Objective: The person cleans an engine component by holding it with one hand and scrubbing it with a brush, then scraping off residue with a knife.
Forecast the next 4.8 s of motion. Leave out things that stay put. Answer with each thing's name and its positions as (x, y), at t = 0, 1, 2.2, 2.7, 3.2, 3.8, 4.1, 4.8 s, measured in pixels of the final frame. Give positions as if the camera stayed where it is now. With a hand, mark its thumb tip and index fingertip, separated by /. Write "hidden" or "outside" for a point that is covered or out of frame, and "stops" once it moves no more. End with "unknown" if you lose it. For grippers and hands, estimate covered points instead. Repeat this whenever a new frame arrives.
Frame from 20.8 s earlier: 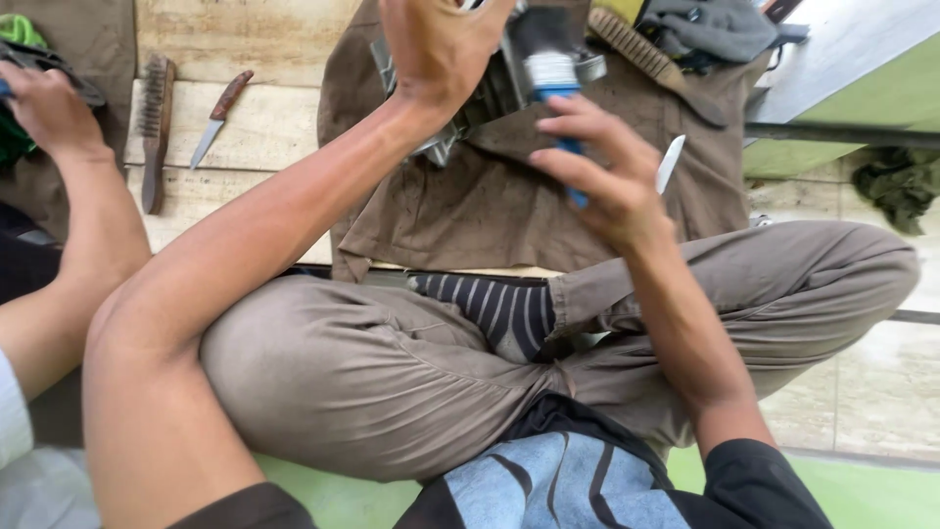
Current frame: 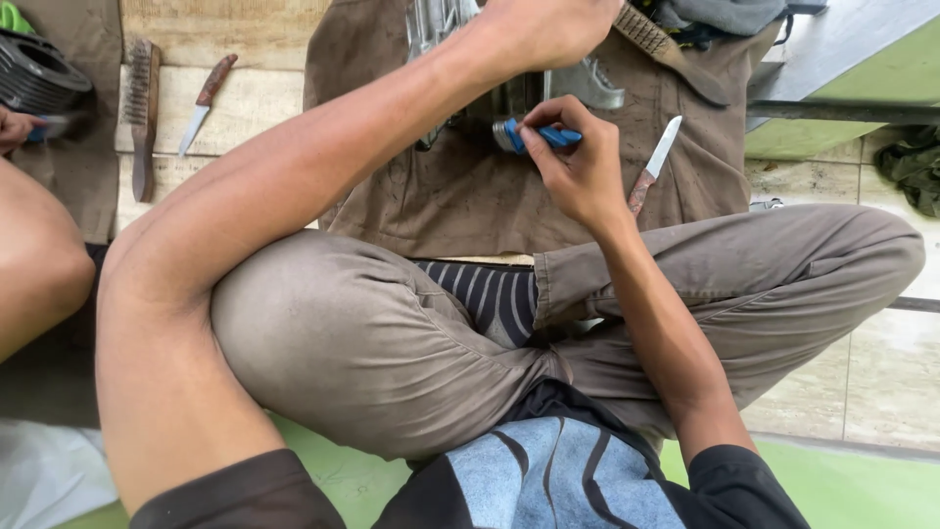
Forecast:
silver metal engine casing: (492, 76) (496, 93) (511, 84) stops
blue-handled paintbrush: (532, 135) (829, 115) (683, 107) (684, 103) (683, 111) (680, 112) (673, 113) (682, 117)
left hand: outside/(602, 2) (577, 137)/(570, 123) (587, 159)/(585, 143) stops
right hand: (530, 125)/(537, 114) (898, 97)/(906, 98) (757, 69)/(744, 75) (735, 70)/(726, 73) (727, 71)/(724, 78) (747, 72)/(736, 79) (723, 76)/(715, 81) (741, 73)/(728, 80)

